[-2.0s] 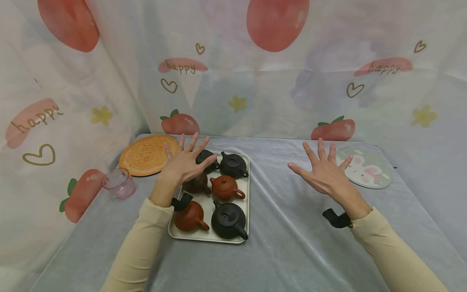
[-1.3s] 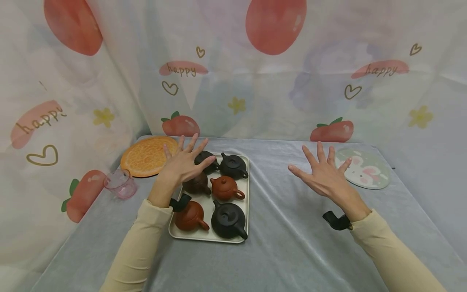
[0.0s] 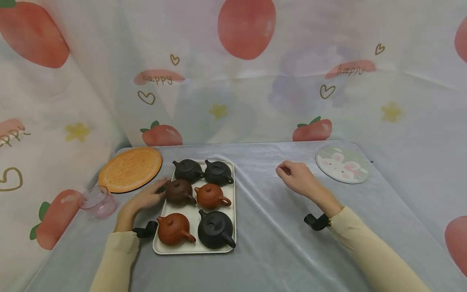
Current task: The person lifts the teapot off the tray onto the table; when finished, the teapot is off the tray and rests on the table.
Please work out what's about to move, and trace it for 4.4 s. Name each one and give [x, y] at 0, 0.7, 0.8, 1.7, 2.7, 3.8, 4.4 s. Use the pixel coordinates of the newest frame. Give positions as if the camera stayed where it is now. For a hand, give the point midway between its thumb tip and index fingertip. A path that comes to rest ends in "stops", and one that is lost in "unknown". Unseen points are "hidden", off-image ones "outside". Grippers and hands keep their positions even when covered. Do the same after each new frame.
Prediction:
right hand: [278, 171] [249, 176] [244, 178] [231, 178] [226, 179] [229, 177] [231, 177]

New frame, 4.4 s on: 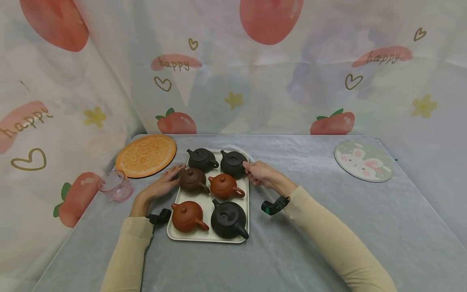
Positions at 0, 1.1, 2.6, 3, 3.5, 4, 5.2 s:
small black teapot: [234, 164] [253, 158] [267, 156] [267, 154] stops
right hand: [246, 169] [266, 164] [280, 163] [279, 160] [278, 158] [279, 160] [241, 190]

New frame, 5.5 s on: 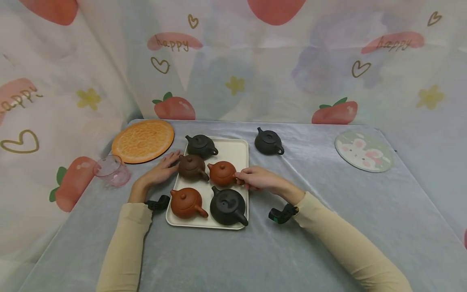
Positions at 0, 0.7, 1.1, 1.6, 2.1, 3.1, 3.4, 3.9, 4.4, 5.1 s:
small orange-red teapot: [223, 174] [223, 174] [223, 174] [223, 173] [223, 173] [227, 168] [230, 167] [234, 167] [241, 167] [250, 165]
right hand: [238, 181] [237, 182] [237, 182] [237, 182] [238, 182] [242, 178] [244, 177] [249, 177] [255, 177] [266, 175]

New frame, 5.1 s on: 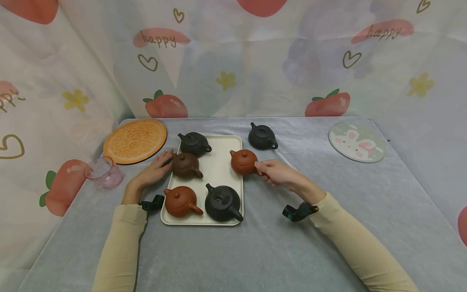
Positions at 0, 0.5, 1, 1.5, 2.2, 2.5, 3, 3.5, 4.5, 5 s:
small orange-red teapot: [244, 161] [252, 160] [259, 162] [262, 162] stops
right hand: [260, 171] [268, 170] [273, 171] [277, 172] [280, 173] [280, 172] [282, 172] [270, 185] [248, 209] [242, 214]

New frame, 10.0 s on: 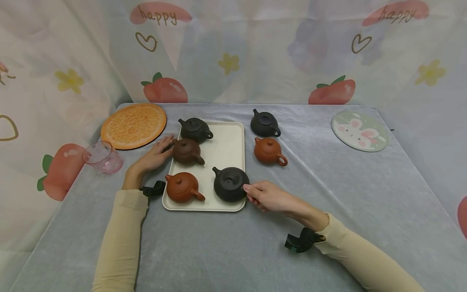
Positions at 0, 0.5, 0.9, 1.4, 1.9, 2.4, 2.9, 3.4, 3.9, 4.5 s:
large black teapot: [231, 184] [237, 184] [243, 183] [249, 183] [258, 183] [266, 184] [271, 185] [273, 186] stops
right hand: [249, 197] [256, 197] [262, 197] [269, 197] [278, 197] [286, 199] [291, 200] [292, 204] [293, 206] [298, 202]

